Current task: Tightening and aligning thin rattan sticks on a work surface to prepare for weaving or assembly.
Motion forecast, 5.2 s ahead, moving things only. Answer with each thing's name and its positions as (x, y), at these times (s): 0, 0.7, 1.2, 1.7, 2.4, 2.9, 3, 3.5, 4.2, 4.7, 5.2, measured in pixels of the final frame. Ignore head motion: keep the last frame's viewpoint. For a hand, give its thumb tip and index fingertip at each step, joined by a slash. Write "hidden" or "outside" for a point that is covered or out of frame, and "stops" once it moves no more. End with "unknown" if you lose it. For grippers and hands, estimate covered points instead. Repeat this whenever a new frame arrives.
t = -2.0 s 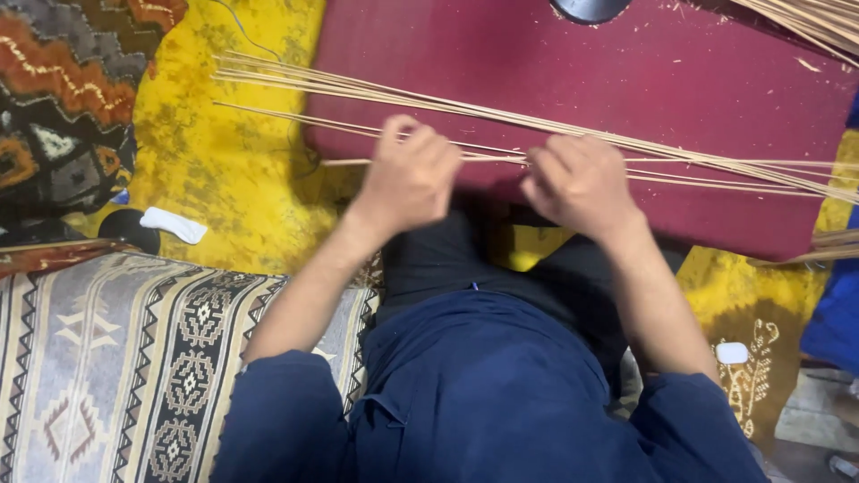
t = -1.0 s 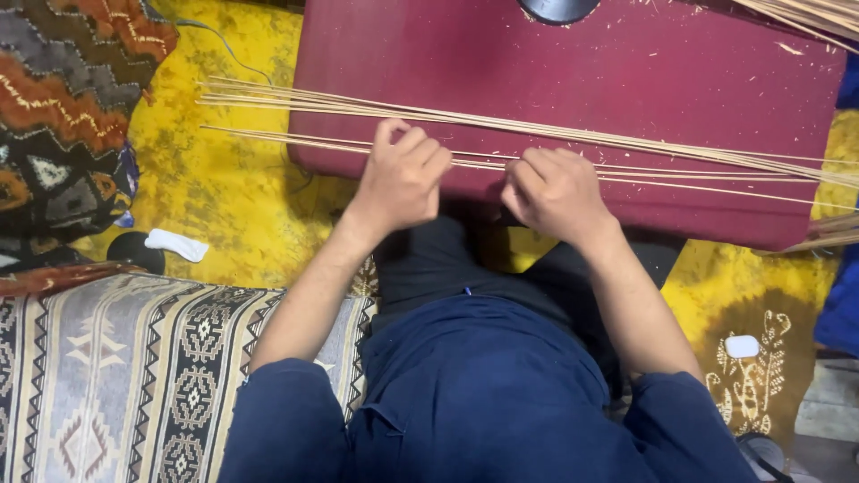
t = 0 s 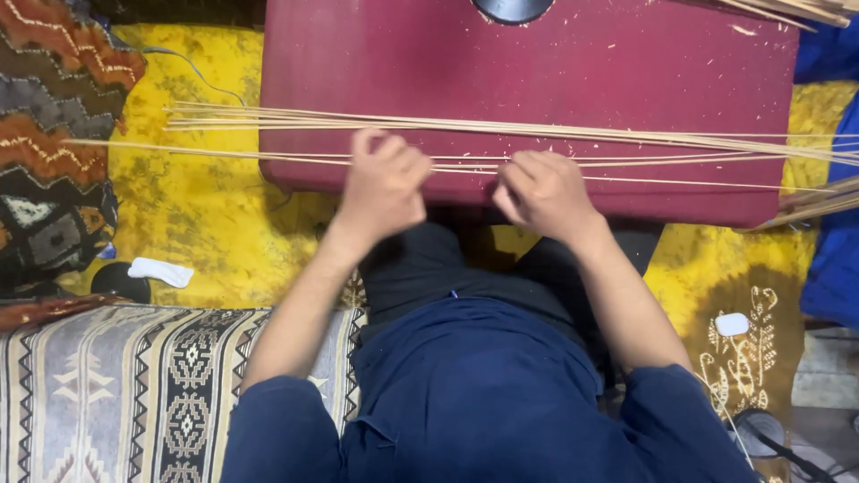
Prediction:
single thin rattan stick: (450, 170) (444, 182) (438, 178) (439, 187) (461, 161) (480, 157) (485, 161) (500, 162) (508, 162) (500, 161) (501, 162)
left hand: (409, 185)/(421, 174) (436, 194)/(449, 188) (426, 182)/(435, 183) (442, 188)/(456, 187) (475, 157)/(480, 159) (486, 163)/(478, 164) (483, 165)/(476, 166) (480, 169)/(473, 168) (490, 167)/(475, 167) (490, 163)/(472, 160) (484, 163)/(468, 162)
right hand: (504, 175)/(509, 179) (497, 189)/(506, 193) (520, 184)/(524, 178) (527, 193)/(523, 187) (530, 162)/(527, 158) (532, 167)/(526, 161) (529, 168)/(524, 162) (530, 169)/(524, 165) (524, 163)/(528, 163) (524, 166)/(521, 161) (515, 166)/(519, 162)

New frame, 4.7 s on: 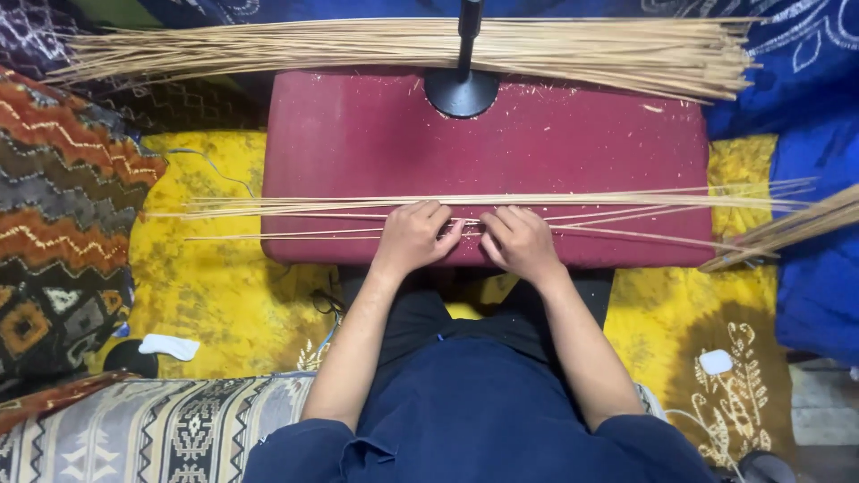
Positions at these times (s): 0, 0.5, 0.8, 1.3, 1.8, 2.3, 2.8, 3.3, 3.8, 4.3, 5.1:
single thin rattan stick: (467, 221) (468, 222) (478, 226) (464, 226) (449, 226) (459, 227) (463, 228) (441, 233) (432, 233) (434, 229) (425, 231)
left hand: (458, 224)/(443, 223) (453, 224)/(440, 225) (449, 224)/(440, 229) (447, 225)/(438, 230) (445, 226)/(436, 228) (454, 230)/(434, 232) (455, 230)/(430, 235) (457, 236)/(445, 237) (452, 236)/(440, 237) (452, 228)/(453, 227) (443, 219)/(443, 223)

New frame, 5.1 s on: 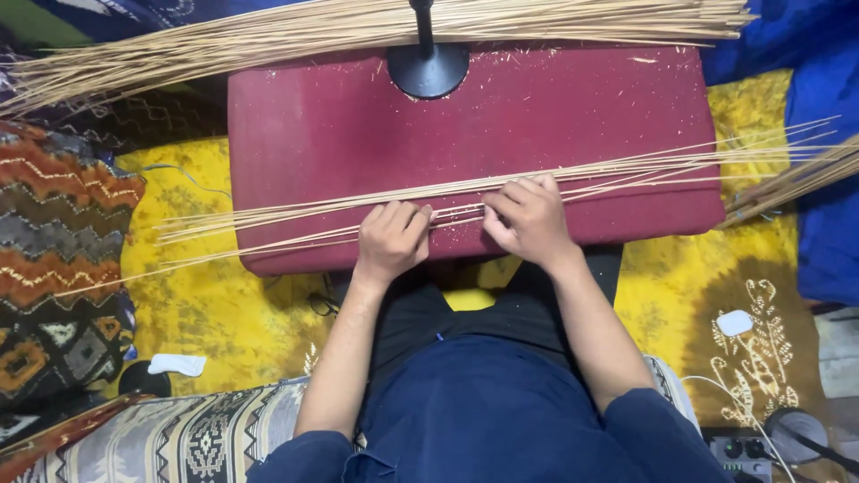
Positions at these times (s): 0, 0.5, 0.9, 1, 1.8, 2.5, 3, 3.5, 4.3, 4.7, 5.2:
single thin rattan stick: (409, 223) (389, 227) (383, 230) (383, 229) (421, 225) (440, 208) (412, 203) (397, 207) (386, 215) (399, 215) (407, 212)
left hand: (426, 208)/(427, 212) (422, 206)/(420, 218) (421, 209)/(420, 217) (422, 208)/(421, 216) (424, 208)/(425, 214) (437, 206)/(441, 208) (417, 201)/(435, 202) (415, 202)/(433, 203) (424, 210)/(439, 210) (425, 212)/(436, 214) (401, 214)/(415, 216)
right hand: (486, 203)/(484, 203) (550, 197)/(546, 198) (479, 206)/(479, 208) (495, 205)/(493, 208) (644, 201)/(637, 197) (619, 200)/(616, 201) (536, 188)/(530, 191) (530, 190)/(523, 192) (461, 207)/(463, 211) (563, 214)/(560, 214) (651, 202)/(647, 202)

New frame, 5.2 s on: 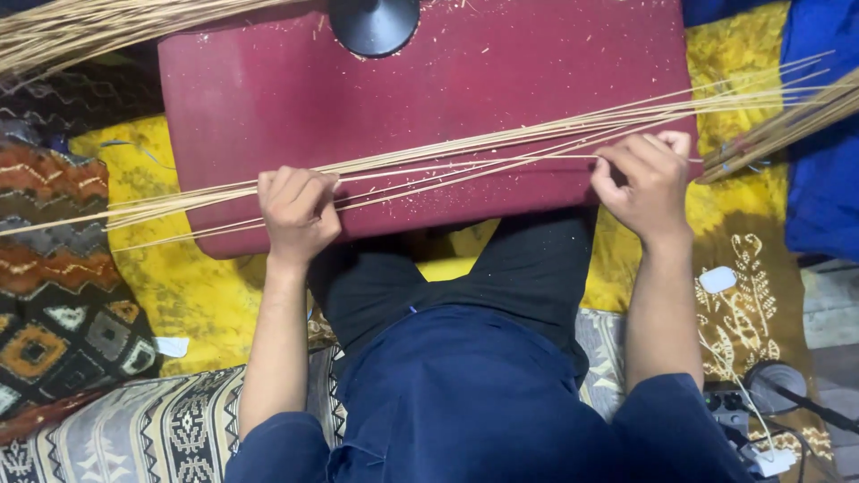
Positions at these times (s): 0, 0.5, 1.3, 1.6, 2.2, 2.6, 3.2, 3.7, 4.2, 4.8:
single thin rattan stick: (329, 180) (329, 181) (286, 190) (262, 181) (271, 177) (256, 184) (287, 183) (307, 186) (311, 181) (154, 197)
left hand: (325, 182)/(339, 184) (336, 182)/(348, 187) (348, 186)/(358, 190) (280, 184)/(284, 189) (288, 168)/(287, 160) (345, 182)/(343, 163) (418, 210)/(420, 177) (424, 209)/(427, 178) (421, 209)/(422, 180) (392, 290)/(399, 271)
right hand: (600, 157)/(595, 158) (496, 171)/(494, 170) (470, 176)/(467, 177) (541, 159)/(536, 158) (566, 134)/(561, 117) (530, 163)/(519, 143) (481, 293)/(469, 263) (573, 236)/(576, 227) (529, 262)/(518, 225) (488, 277)/(475, 259)

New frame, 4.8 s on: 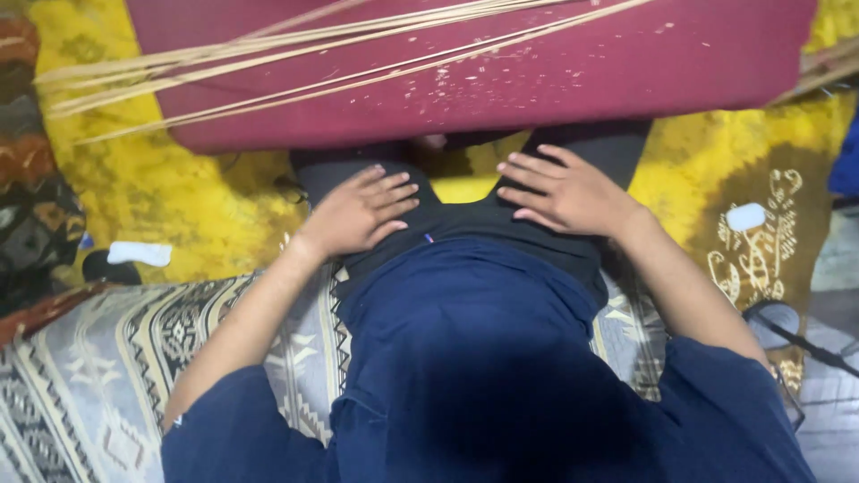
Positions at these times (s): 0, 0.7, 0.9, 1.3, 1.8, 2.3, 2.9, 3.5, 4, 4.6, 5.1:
single thin rattan stick: (201, 51) (201, 51) (201, 51) (201, 51) (175, 79) (159, 74) (215, 81) (222, 79) (224, 77) (235, 73) (240, 76)
small bunch of rattan sticks: (436, 17) (436, 17) (436, 17) (436, 17) (429, 39) (402, 34) (412, 43) (413, 40) (414, 38) (429, 39) (426, 36)
pair of thin rattan sticks: (423, 63) (423, 63) (423, 63) (398, 67) (414, 61) (388, 59) (401, 62) (402, 61) (403, 57) (418, 56) (417, 53)
left hand: (407, 222)/(415, 201) (360, 171)/(363, 150) (338, 88)/(308, 47) (359, 86)/(341, 39) (335, 72)/(331, 64) (326, 77)/(315, 89) (312, 40)/(305, 4) (321, 53)/(324, 39) (318, 47)/(322, 38) stops
right hand: (515, 214)/(502, 192) (470, 150)/(455, 127) (378, 183)/(346, 129) (570, 119)/(590, 36) (367, 202)/(347, 135) (575, 141)/(651, 25) (427, 162)/(419, 90) (369, 203)/(348, 135) (633, 77)/(684, 5) (429, 155)/(420, 87) (481, 112)/(495, 49)

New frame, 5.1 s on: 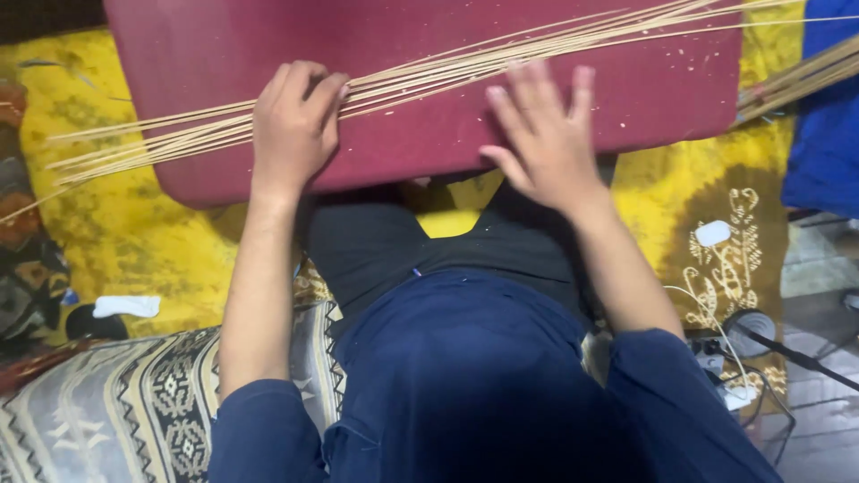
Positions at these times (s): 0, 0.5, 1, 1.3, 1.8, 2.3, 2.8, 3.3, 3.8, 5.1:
single thin rattan stick: (255, 114) (257, 130) (267, 136) (260, 138) (258, 141) (252, 151) (235, 162) (222, 166) (207, 169) (207, 173)
small bunch of rattan sticks: (436, 75) (425, 77) (421, 80) (425, 81) (476, 74) stops
pair of thin rattan sticks: (429, 90) (419, 94) (414, 96) (420, 97) (472, 92) stops
left hand: (340, 86)/(342, 77) (336, 86)/(335, 89) (336, 99)/(343, 103) (330, 95)/(332, 113) (331, 113)/(335, 116) (383, 115)/(386, 106) (518, 107)/(506, 95) (447, 105)/(431, 102) (463, 111)/(451, 99) (385, 132)/(378, 128)
right hand: (479, 143)/(492, 87) (515, 72)/(510, 55) (485, 96)/(487, 91) (490, 92)/(492, 90) (597, 86)/(592, 83) (564, 87)/(562, 85) (553, 100)/(554, 102) (555, 97)/(555, 100) (556, 97)/(545, 70) (555, 101)/(547, 98)

